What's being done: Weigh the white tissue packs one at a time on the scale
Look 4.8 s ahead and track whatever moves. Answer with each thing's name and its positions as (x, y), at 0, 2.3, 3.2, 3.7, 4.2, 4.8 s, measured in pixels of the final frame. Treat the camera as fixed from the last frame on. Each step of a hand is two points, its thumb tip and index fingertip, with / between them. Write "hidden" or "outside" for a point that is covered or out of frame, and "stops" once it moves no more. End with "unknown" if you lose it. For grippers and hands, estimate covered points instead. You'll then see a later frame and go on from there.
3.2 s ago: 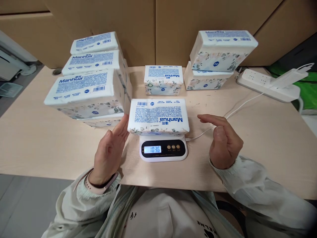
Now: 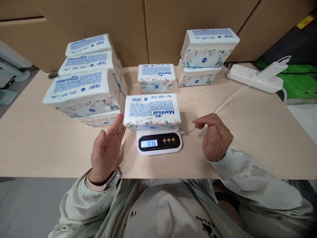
white Manhua tissue pack: (209, 48) (178, 86) (155, 107) stops
left hand: (103, 124)/(125, 114) (148, 123)/(148, 86) (116, 128)/(123, 112) (110, 128)/(120, 112) (109, 128)/(120, 112) (122, 114)/(138, 106)

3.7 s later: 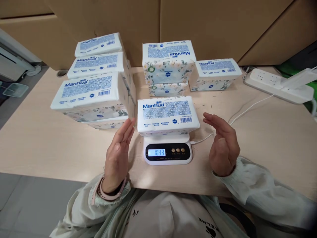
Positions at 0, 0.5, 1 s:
left hand: (119, 139)/(129, 121) (118, 140)/(129, 120) (133, 128)/(150, 116)

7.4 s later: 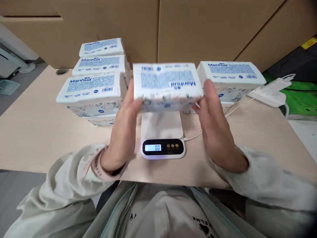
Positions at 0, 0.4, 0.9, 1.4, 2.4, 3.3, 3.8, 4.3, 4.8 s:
white Manhua tissue pack: (167, 87) (162, 117) (162, 117) (162, 117) (164, 115) (211, 103) stops
white Manhua tissue pack: hidden (165, 83) (165, 83) (165, 83) (165, 83) (165, 83) (170, 78) (162, 113) (163, 113)
left hand: (149, 88)/(157, 77) (129, 133)/(131, 111) (122, 132)/(131, 112) (115, 135)/(126, 115) (129, 130)/(137, 112) (151, 75)/(143, 66) (152, 76)/(161, 77) unknown
right hand: (197, 110)/(203, 77) (192, 143)/(199, 119) (214, 119)/(200, 121) (214, 116)/(199, 120) (190, 123)/(181, 106) (189, 88)/(187, 77) (185, 78)/(188, 64) (186, 135)/(190, 109) (191, 133)/(192, 113)

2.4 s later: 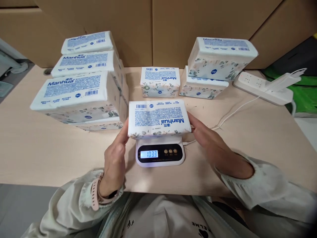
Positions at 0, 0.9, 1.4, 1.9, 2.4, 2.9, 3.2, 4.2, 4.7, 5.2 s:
white Manhua tissue pack: (159, 120) (212, 105) stops
white Manhua tissue pack: (160, 81) (160, 81) (166, 77) (157, 117) (158, 117) (159, 116) (159, 116) (231, 81) (228, 78) (228, 78)
left hand: (118, 140)/(128, 118) (145, 73)/(135, 63) (144, 75)/(154, 76) unknown
right hand: (189, 130)/(178, 109) (188, 88)/(185, 75) (183, 76)/(186, 60) (185, 144)/(188, 114) (190, 139)/(192, 116) (187, 140)/(188, 118) (186, 141)/(187, 120) (230, 98)/(256, 73) (208, 116)/(194, 98) (107, 106)/(100, 83)

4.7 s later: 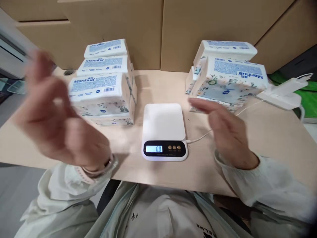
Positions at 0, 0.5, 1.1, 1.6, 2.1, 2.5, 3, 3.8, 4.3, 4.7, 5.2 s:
white Manhua tissue pack: (99, 93) (100, 95) (165, 113) (166, 113) (166, 113) (166, 113) (166, 113) (166, 113) (165, 113) (166, 86) (162, 78)
right hand: (209, 110)/(197, 95) (124, 99)/(117, 81) (201, 121)/(191, 106) (206, 123)/(201, 114) (207, 124)/(200, 115) (207, 123)/(200, 115) (205, 124)/(199, 122) (204, 125)/(199, 124) (186, 127)/(188, 107) (173, 92)/(178, 77) (168, 86)/(170, 76)

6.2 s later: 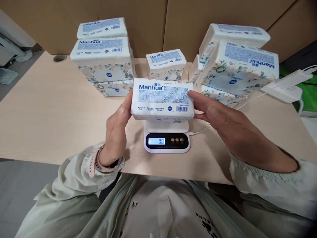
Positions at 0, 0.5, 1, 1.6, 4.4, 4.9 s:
white Manhua tissue pack: (103, 59) (103, 59) (103, 59) (103, 59) (107, 55) (170, 101)
left hand: (123, 106)/(140, 88) (115, 104)/(125, 95) (115, 102)/(128, 99) (118, 103)/(130, 102) (72, 70)/(99, 64) (141, 120)/(149, 96)
right hand: (203, 109)/(188, 91) (210, 114)/(212, 103) (219, 114)/(212, 111) (218, 115)/(214, 109) unknown

